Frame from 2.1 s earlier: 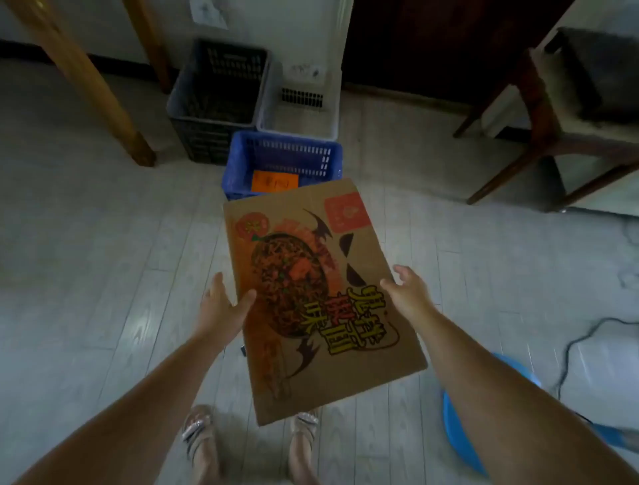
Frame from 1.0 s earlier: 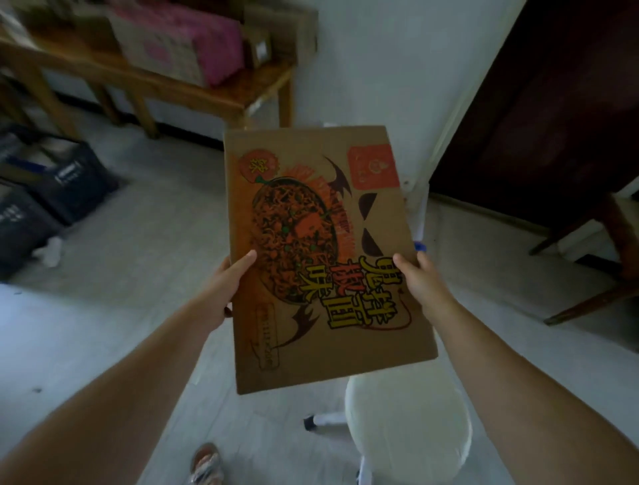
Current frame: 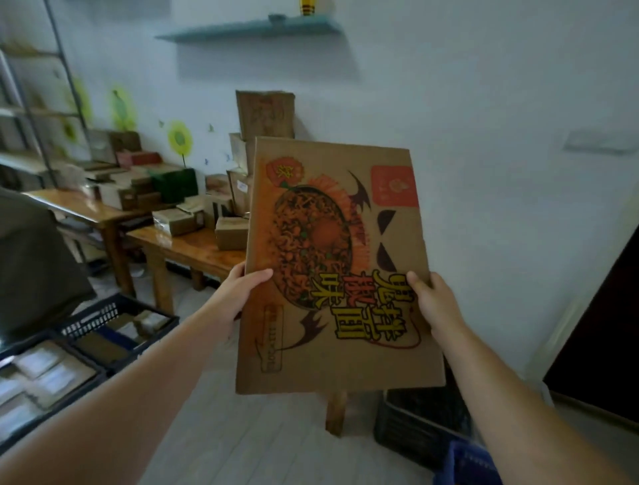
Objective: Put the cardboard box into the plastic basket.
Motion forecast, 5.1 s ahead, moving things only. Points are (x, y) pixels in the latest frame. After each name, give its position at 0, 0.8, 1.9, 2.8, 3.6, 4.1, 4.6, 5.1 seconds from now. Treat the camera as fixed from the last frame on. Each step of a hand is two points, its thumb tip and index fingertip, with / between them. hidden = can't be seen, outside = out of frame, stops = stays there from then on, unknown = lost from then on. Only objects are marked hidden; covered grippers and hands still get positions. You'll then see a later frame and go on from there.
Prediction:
brown noodle-print cardboard box: (337, 268) (309, 174) (310, 143) (307, 125) (307, 134) (313, 145) (314, 156) (318, 171)
left hand: (272, 268)/(254, 264) (266, 170)/(262, 176) (259, 132)/(270, 135) (256, 142)/(269, 135) (272, 135)/(276, 129) (277, 142)/(279, 134) (276, 151)/(281, 151) (282, 164)/(288, 175)
right hand: (409, 269)/(417, 271) (342, 189)/(353, 185) (360, 139)/(351, 144) (361, 126)/(348, 122) (338, 145)/(353, 130) (343, 147)/(360, 137) (344, 158)/(363, 155) (345, 179)/(361, 175)

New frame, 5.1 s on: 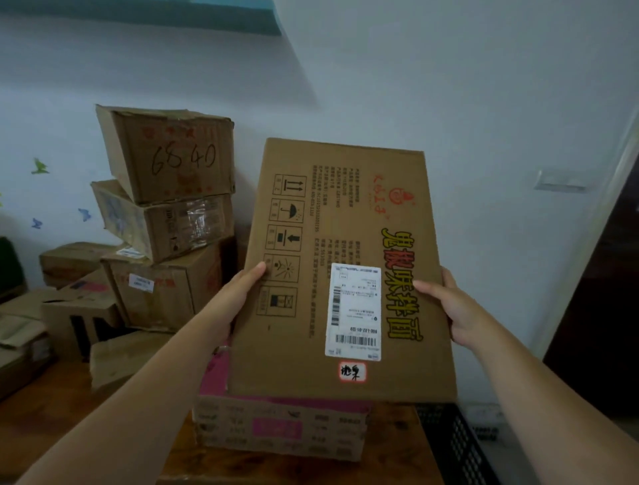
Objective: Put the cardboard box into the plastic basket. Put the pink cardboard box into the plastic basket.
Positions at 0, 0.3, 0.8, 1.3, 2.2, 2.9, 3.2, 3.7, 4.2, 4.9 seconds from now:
brown noodle-print cardboard box: (342, 270) (367, 285) (504, 309) (636, 347) (568, 369) (540, 451) (540, 455) (529, 471) stops
left hand: (263, 263)/(271, 276) (294, 284)/(296, 281) (431, 308)/(417, 296) (563, 348)/(550, 340) (534, 371)/(521, 365) (518, 449)/(508, 446) (517, 457)/(507, 454) (522, 476)/(504, 468) (536, 431)/(518, 423) (563, 367)/(537, 357)
right hand: (407, 284)/(415, 266) (434, 318)/(448, 300) (583, 352)/(583, 335) outside (619, 392)/(619, 387) (578, 461)/(576, 455) (576, 462)/(573, 456) (573, 478)/(574, 462) (574, 446)/(573, 436) (597, 382)/(594, 371)

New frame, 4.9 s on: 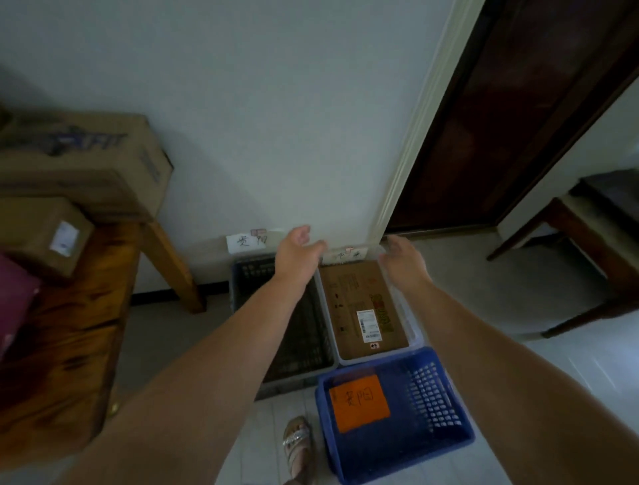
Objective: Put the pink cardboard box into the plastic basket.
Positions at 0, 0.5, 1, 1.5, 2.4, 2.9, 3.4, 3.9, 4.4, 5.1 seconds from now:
pink cardboard box: (14, 300) (14, 300) (14, 300) outside (42, 302) (24, 304) (23, 287) (7, 272) (10, 286) (5, 299)
left hand: (326, 242)/(309, 228) (184, 295)/(161, 259) outside outside outside outside outside outside outside outside
right hand: (378, 251)/(387, 233) (275, 280)/(286, 243) outside outside outside outside outside outside outside outside

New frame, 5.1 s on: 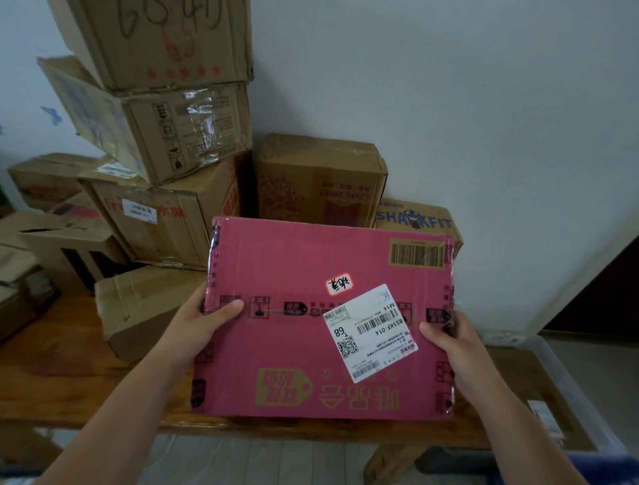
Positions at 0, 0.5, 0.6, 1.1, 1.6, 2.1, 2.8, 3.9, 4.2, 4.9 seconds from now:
pink cardboard box: (327, 318) (340, 332) (350, 334) (497, 341) (598, 332) outside outside (538, 383) (547, 377) (537, 362)
left hand: (240, 301)/(236, 279) (254, 303)/(251, 295) (264, 300)/(260, 293) (427, 300)/(405, 286) (532, 284)/(515, 279) (582, 266)/(578, 267) (606, 295)/(583, 296) (499, 345)/(488, 333) (516, 353)/(502, 338) (617, 321)/(592, 314)
right hand: (417, 326)/(424, 302) (437, 344)/(441, 330) (449, 349)/(452, 336) (636, 383)/(622, 365) outside outside outside (557, 420)/(581, 443) (567, 416)/(572, 425) outside

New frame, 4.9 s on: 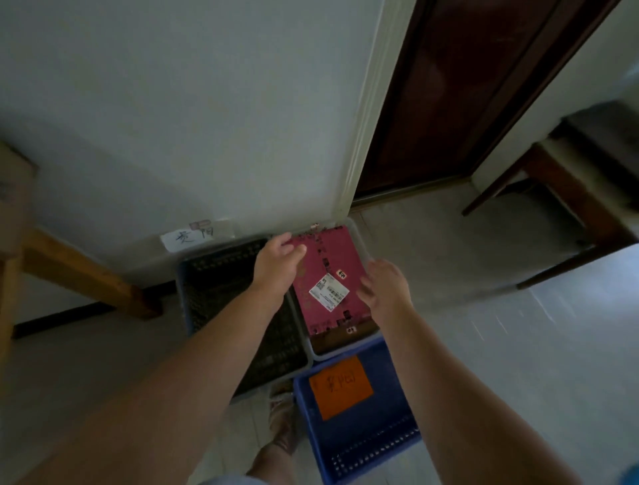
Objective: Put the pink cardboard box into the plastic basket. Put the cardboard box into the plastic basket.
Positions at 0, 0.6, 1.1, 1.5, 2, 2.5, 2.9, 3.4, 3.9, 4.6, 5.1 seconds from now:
left hand: (303, 243)/(288, 232) outside unknown
right hand: (365, 264)/(367, 262) (196, 363)/(214, 296) unknown

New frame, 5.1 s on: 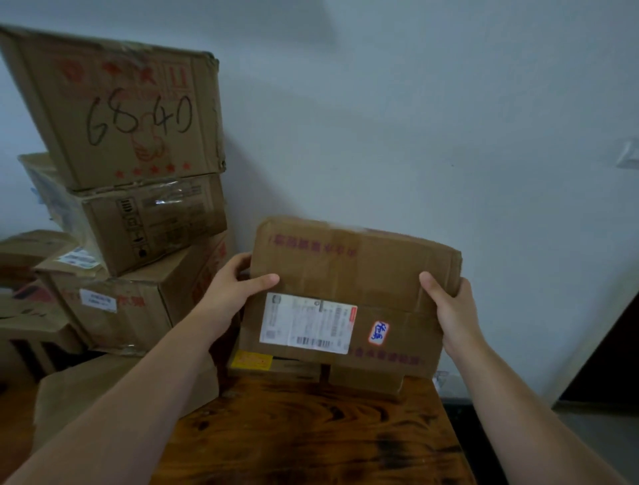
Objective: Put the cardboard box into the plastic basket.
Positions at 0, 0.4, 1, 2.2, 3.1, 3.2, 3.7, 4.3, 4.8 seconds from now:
brown cardboard box with purple print: (349, 295) (336, 297) (358, 325) outside (570, 389) (562, 398) (552, 397) (548, 401) (548, 401)
left hand: (277, 274)/(264, 255) (255, 281)/(250, 259) (271, 306)/(269, 293) (624, 388)/(597, 370) (538, 381)/(528, 379) (533, 391)/(522, 390) (518, 387)/(511, 388) (563, 367)/(534, 369) (638, 367)/(596, 362)
right hand: (420, 272)/(437, 272) (403, 297)/(418, 279) (453, 340)/(455, 333) outside (616, 401)/(620, 403) (608, 411)/(611, 413) (593, 403)/(595, 406) (625, 381)/(623, 388) outside

